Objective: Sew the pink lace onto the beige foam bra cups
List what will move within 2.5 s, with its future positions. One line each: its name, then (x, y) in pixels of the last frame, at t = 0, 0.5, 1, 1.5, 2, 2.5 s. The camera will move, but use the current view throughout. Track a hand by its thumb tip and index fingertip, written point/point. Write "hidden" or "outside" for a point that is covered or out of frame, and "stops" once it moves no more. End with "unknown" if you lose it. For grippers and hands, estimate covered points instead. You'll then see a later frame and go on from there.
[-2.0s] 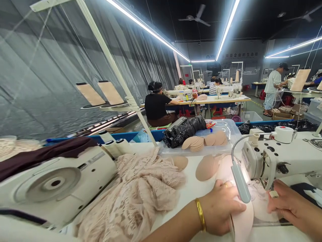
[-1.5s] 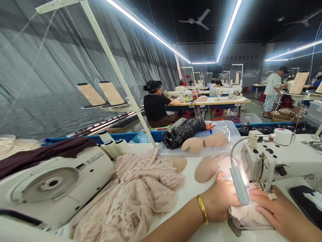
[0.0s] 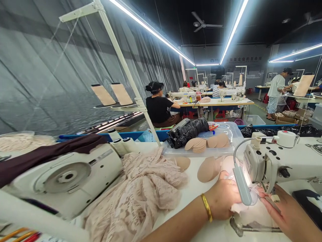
lace-covered beige bra cup: (250, 211) (252, 209) (251, 207) (250, 209) (242, 195) (239, 195)
left hand: (235, 205)/(237, 206) (237, 205)/(236, 205) (247, 225)/(241, 228) (239, 209)/(237, 212) (219, 176)/(228, 171) (241, 211)/(244, 210)
right hand: (264, 200)/(258, 195) (264, 202)/(257, 196) (259, 221)/(262, 232) (261, 210)/(251, 209) (261, 206)/(251, 199) (261, 205)/(252, 202)

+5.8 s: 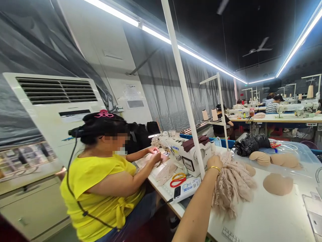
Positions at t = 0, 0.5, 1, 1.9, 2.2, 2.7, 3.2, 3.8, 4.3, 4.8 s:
pink lace piece: hidden hidden hidden (272, 220) (282, 238) (270, 234) outside outside outside outside
beige foam bra cup: hidden hidden hidden (250, 165) (250, 165) (250, 165) (250, 165) (250, 165) (250, 165) (261, 173)
left hand: (224, 161)/(220, 157) (218, 135)/(214, 132) (287, 205)/(287, 191) (285, 222)/(291, 201) outside/(301, 222) (271, 223)/(282, 213) outside outside/(310, 237) (321, 237)/(296, 233) (260, 170)/(256, 164)

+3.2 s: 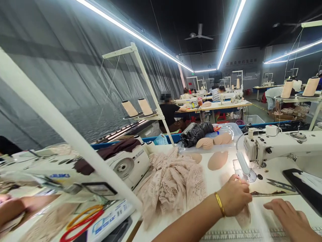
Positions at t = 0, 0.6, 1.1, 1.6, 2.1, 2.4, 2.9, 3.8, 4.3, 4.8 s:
pink lace piece: (242, 212) (246, 213) (240, 218) (238, 203) (236, 207) (242, 216) (240, 222) (223, 174) stops
beige foam bra cup: (195, 158) (195, 158) (195, 158) (205, 161) (216, 165) (235, 191) (240, 204) (241, 186) (245, 187) (246, 187)
left hand: (245, 203)/(248, 207) (243, 198)/(235, 197) (240, 194)/(228, 199) (206, 158)/(202, 154) (208, 164)/(209, 164) (225, 189)/(224, 186) outside/(248, 202) (239, 193)/(236, 196) (242, 191)/(239, 193) (243, 190)/(242, 192)
right hand: (268, 227)/(264, 202) (250, 195)/(249, 205) (250, 193)/(246, 196) (246, 187)/(248, 199) (246, 184)/(245, 194) (248, 183)/(245, 193) (248, 210)/(244, 216) (250, 187)/(244, 192) (256, 191)/(250, 197) (258, 192)/(251, 196)

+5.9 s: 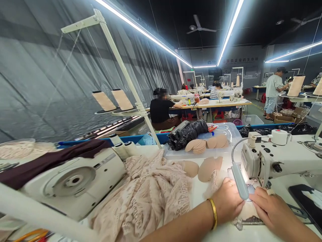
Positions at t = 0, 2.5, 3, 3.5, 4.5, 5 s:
pink lace piece: (241, 207) (236, 239) (242, 229) (243, 227) (250, 224) (247, 222)
beige foam bra cup: (248, 208) outside (251, 214) (254, 211) (256, 212) (249, 213)

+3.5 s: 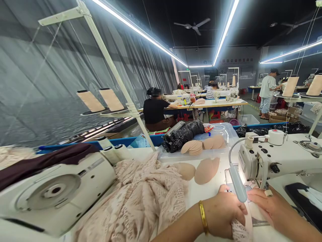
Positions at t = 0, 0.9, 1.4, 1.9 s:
pink lace piece: (241, 230) (248, 227) (246, 224) (253, 214)
left hand: (242, 240)/(240, 236) (237, 218)/(238, 222) (231, 210)/(233, 217) (241, 204)/(239, 206)
right hand: (259, 203)/(247, 202) (262, 207)/(248, 207) (256, 225)/(253, 232) (265, 209)/(252, 204)

